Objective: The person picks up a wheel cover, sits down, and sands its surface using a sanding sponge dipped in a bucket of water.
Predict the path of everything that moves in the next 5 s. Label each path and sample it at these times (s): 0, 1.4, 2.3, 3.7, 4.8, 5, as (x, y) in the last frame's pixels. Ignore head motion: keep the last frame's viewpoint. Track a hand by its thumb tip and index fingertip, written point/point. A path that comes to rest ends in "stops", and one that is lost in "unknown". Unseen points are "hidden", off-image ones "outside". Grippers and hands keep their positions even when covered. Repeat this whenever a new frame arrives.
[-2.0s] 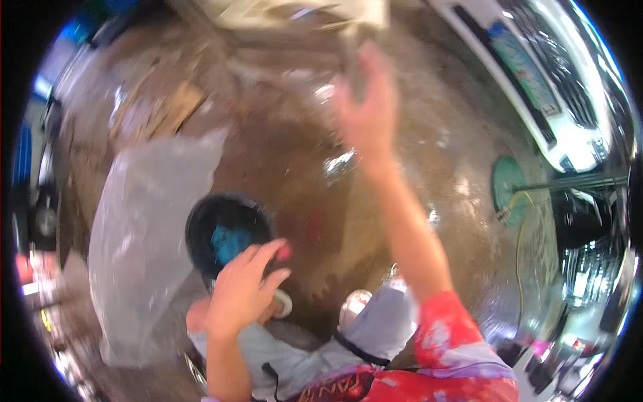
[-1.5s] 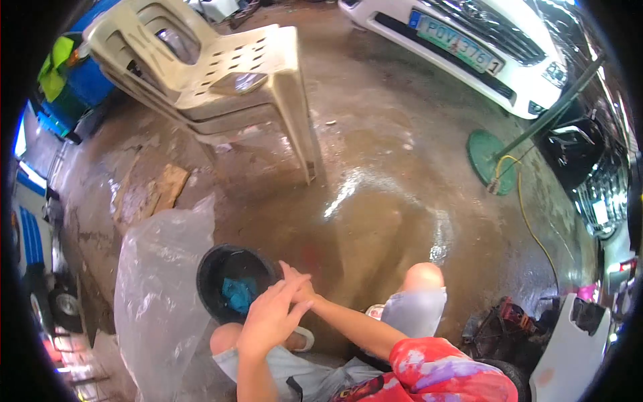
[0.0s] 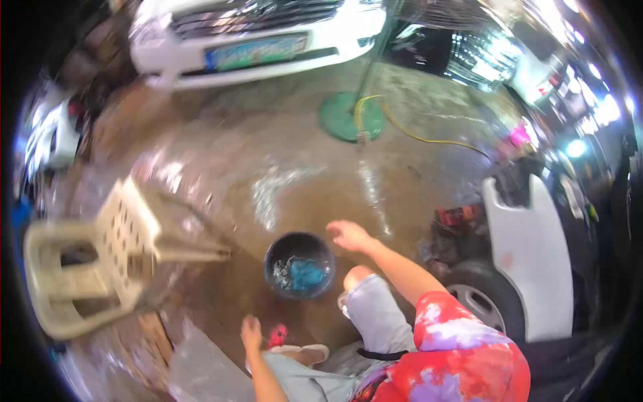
left hand: (256, 319)/(251, 314) (467, 84)/(459, 84) (521, 71)/(518, 72) (537, 93)/(534, 93) (522, 77)/(514, 74) (526, 80)/(521, 79)
right hand: (337, 241)/(330, 228) (507, 138)/(504, 139) (536, 137)/(535, 139) (527, 133)/(525, 136) (535, 129)/(534, 130) (532, 129)/(531, 130)

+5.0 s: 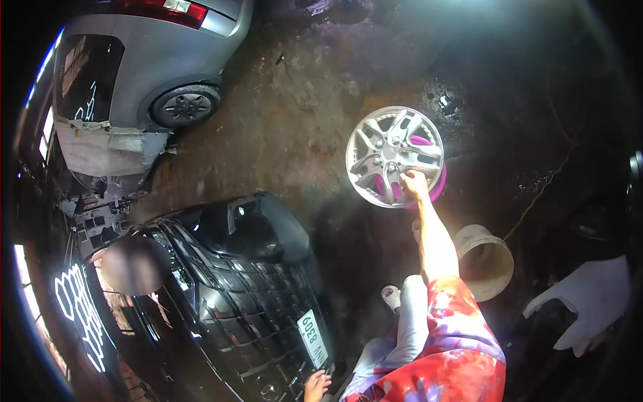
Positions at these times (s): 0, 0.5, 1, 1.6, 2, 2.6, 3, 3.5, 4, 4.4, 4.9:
silver wheel cover: (394, 157) (408, 262) outside outside outside outside outside hidden outside outside outside
left hand: (320, 372)/(318, 367) (323, 342)/(320, 331) outside/(380, 377) outside outside outside outside unknown
right hand: (399, 173)/(402, 176) (432, 274)/(434, 285) outside/(418, 398) outside outside outside outside outside outside outside outside

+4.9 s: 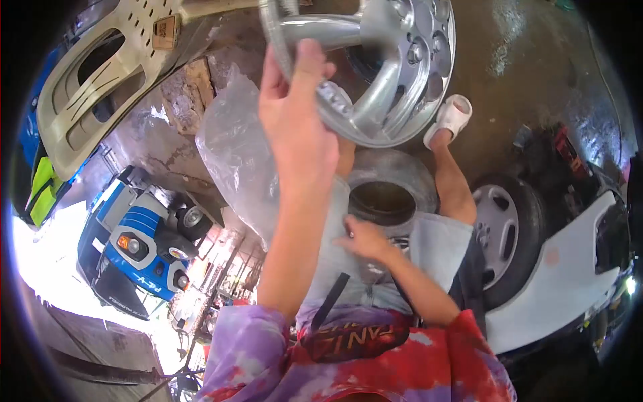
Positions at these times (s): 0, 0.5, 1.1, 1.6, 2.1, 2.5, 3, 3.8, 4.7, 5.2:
silver wheel cover: (372, 55) (295, 19) (322, 58) (347, 64) (320, 9) hidden hidden (331, 75) (296, 72) (287, 81)
blue cloth: (397, 51) (393, 48) (421, 35) (355, 39) outside hidden hidden (406, 59) (388, 76) (388, 76)
left hand: (309, 47)/(300, 39) (230, 46)/(239, 26) (265, 63)/(273, 55) (296, 43)/(306, 42) (331, 20)/(317, 13) (341, 12)/(337, 7) (275, 41)/(278, 34) (286, 58)/(285, 46) (244, 69)/(230, 53) (241, 72)/(229, 55)
right hand: (338, 234)/(345, 225) (383, 69)/(380, 56) (424, 34)/(418, 30) (356, 66)/(359, 45) outside (326, 4)/outside (317, 8)/outside (401, 61)/(411, 50) (395, 35)/(396, 20) (398, 44)/(400, 28)

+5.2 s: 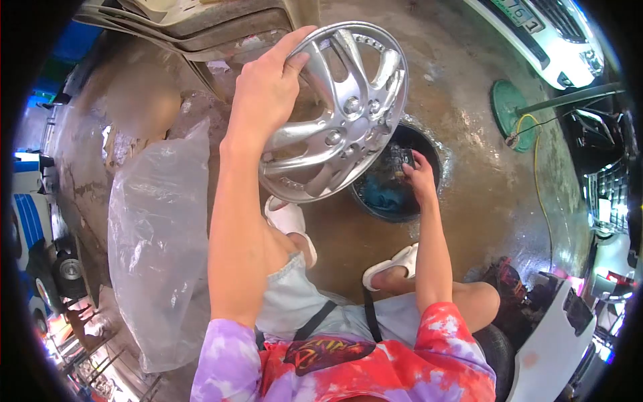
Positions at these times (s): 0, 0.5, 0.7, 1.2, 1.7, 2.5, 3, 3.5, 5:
silver wheel cover: (337, 115) (336, 118) (341, 114) (341, 115) (346, 119) (343, 120) (343, 121) (334, 115) (326, 123)
grey and yellow sandpaper piece: (401, 161) (401, 157) (401, 156) (402, 152) (407, 154) (417, 159) (401, 164) (390, 167) (403, 175)
right hand: (401, 166)/(406, 152) (409, 176)/(409, 161) (386, 155)/(403, 143) (403, 163)/(405, 154) (402, 170)/(403, 159) (424, 159)/(428, 148) (384, 189)/(383, 180) (393, 181)/(396, 168) (409, 172)/(410, 172)

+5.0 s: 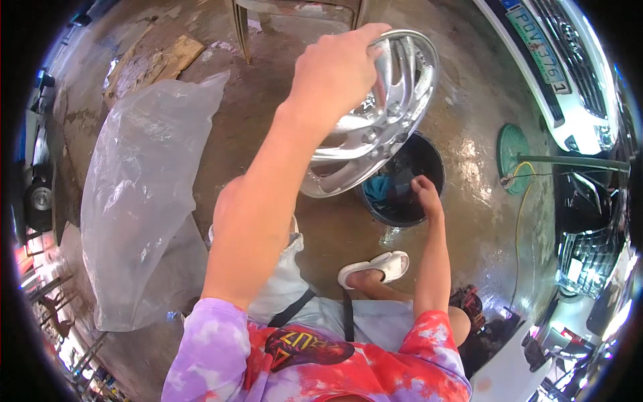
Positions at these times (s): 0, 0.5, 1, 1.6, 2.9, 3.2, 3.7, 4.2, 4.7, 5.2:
blue cloth: (377, 188) (377, 188) (377, 188) (377, 188) (377, 188) (377, 188) (377, 188) (396, 178) (405, 174) (398, 190)
grey and yellow sandpaper piece: (404, 184) (413, 171) (401, 170) (394, 177) (412, 169) (418, 167) (413, 163) (417, 166) (422, 171) (428, 176)
right hand: (410, 182)/(411, 183) (415, 176)/(417, 165) (409, 168)/(412, 171) (401, 187)/(409, 178) (415, 176)/(413, 172) (420, 175)/(422, 163) (398, 170)/(404, 165) (399, 180)/(401, 181) (418, 171)/(424, 167) (458, 161)/(452, 153)

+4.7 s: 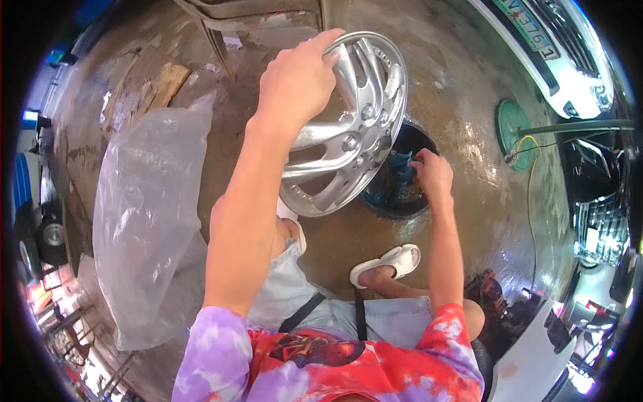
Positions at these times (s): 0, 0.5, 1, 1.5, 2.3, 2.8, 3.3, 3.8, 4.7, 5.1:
silver wheel cover: (345, 125) (343, 125) (345, 127) (348, 130) (352, 131) (355, 129) (396, 134) (398, 139) (397, 149) (402, 147)
blue cloth: (399, 169) (393, 186) stops
grey and yellow sandpaper piece: (416, 163) (421, 167) (396, 155) (412, 168) (427, 166) (419, 166) (372, 168) (381, 178) (409, 169) (418, 187)
left hand: (332, 54)/(336, 34) (332, 56)/(337, 35) (331, 58)/(333, 36) (330, 58)/(333, 34) (330, 60)/(331, 36) (346, 55)/(335, 42) (388, 84)/(379, 64) (394, 90)/(382, 70) (392, 93)/(381, 78) (400, 90)/(389, 76)
right hand: (412, 164)/(417, 159) (449, 148)/(442, 141) (414, 158)/(418, 140) (428, 161)/(435, 152) (414, 163)/(423, 156) (417, 168)/(421, 152) (355, 197)/(354, 159) (348, 213)/(352, 173) (393, 196)/(398, 159) (393, 202)/(409, 174)

